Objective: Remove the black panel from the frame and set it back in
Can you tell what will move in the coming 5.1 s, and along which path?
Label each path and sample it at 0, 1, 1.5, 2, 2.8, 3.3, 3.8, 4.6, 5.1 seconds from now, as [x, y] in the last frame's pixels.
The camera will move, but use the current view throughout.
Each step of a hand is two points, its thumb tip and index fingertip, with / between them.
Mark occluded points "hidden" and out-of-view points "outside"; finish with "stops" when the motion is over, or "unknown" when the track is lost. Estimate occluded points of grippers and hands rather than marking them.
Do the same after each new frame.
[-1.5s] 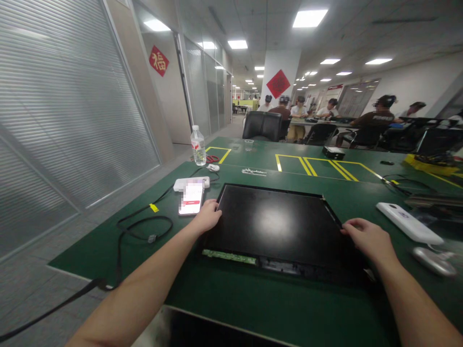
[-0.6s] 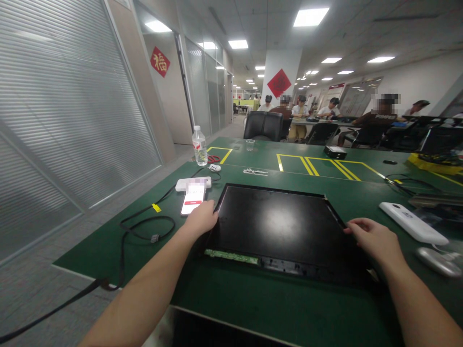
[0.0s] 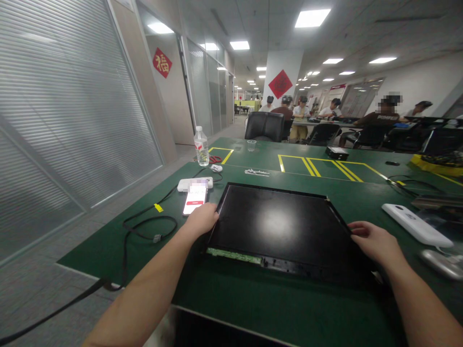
black flat panel: [282, 224] [284, 219] [284, 218] [282, 218] [281, 213] [278, 207] [291, 199] [362, 198] [379, 204]
left hand: [215, 213]/[215, 217] [229, 200]/[220, 201] [230, 202]/[223, 196] [231, 204]/[228, 195] [226, 192]/[227, 190] [226, 200]/[223, 184] [219, 195]/[220, 182] [220, 209]/[214, 215] [211, 218]/[211, 221]
right hand: [353, 235]/[348, 229] [356, 236]/[351, 229] [356, 235]/[350, 228] [353, 234]/[348, 227] [352, 236]/[344, 227] [344, 225]/[340, 223] [378, 216]/[371, 211] [402, 223]/[407, 213] unknown

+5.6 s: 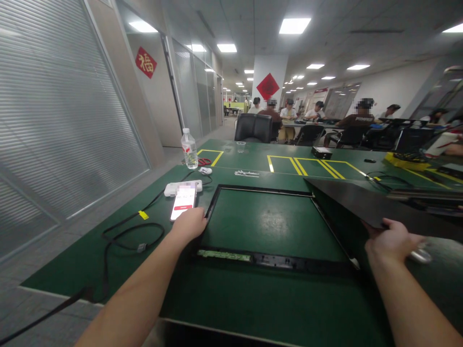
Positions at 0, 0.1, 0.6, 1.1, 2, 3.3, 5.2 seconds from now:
black flat panel: [373, 204] [373, 204] [365, 203] [341, 192] [269, 205] [256, 206] [266, 215]
left hand: [205, 220]/[205, 224] [205, 220]/[204, 225] [206, 221]/[205, 225] [212, 210]/[212, 213] [199, 195]/[204, 186] [199, 191]/[203, 181] [217, 203]/[216, 197]
right hand: [377, 218]/[410, 216] [374, 218]/[406, 221] [363, 218]/[391, 221] [372, 217]/[380, 207] [343, 220]/[327, 207] [332, 220]/[328, 211] [337, 220]/[336, 222]

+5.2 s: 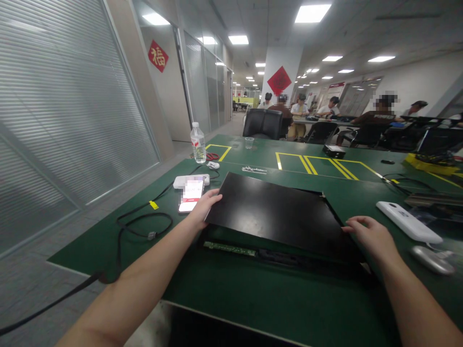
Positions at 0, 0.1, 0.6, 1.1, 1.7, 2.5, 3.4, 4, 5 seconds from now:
left hand: [224, 197]/[223, 191] [224, 198]/[223, 191] [225, 199]/[225, 191] [225, 200]/[225, 192] [225, 198]/[224, 193] [223, 209]/[223, 206] [227, 213]/[227, 202] [214, 211]/[211, 213] [216, 205]/[213, 207]
right hand: [348, 221]/[347, 224] [348, 222]/[347, 224] [345, 225]/[345, 226] [345, 225]/[345, 227] [345, 226]/[345, 228] [348, 225]/[346, 227] [345, 225]/[344, 229] [348, 224]/[347, 226] [353, 234]/[345, 226]

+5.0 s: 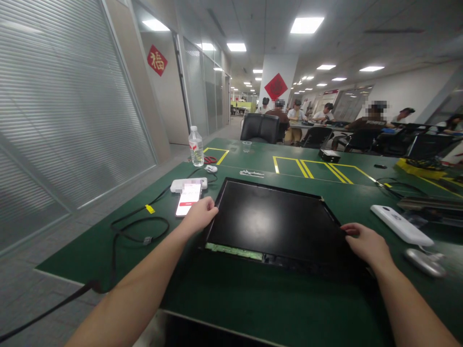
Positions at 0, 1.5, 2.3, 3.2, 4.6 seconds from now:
black flat panel: [278, 220] [278, 217] [276, 217] [274, 217] [287, 204]
black monitor frame with green circuit board: [279, 226] [279, 225] [278, 230] [275, 230] [275, 240]
left hand: [214, 209]/[211, 211] [225, 198]/[222, 202] [229, 210]/[224, 202] [213, 210]/[221, 208] [215, 192]/[219, 185]
right hand: [349, 237]/[341, 230] [348, 238]/[340, 231] [344, 235]/[338, 230] [342, 235]/[338, 231] [361, 214]/[347, 214]

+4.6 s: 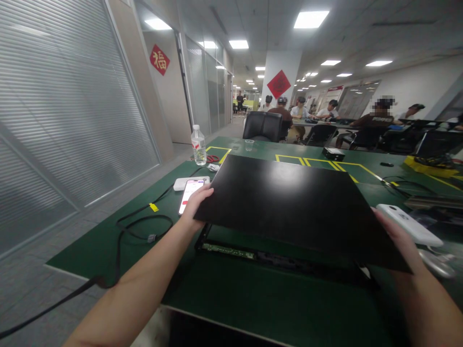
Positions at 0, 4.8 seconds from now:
black flat panel: [289, 202] [264, 206]
right hand: [366, 213]/[351, 213] [346, 226]/[337, 217]

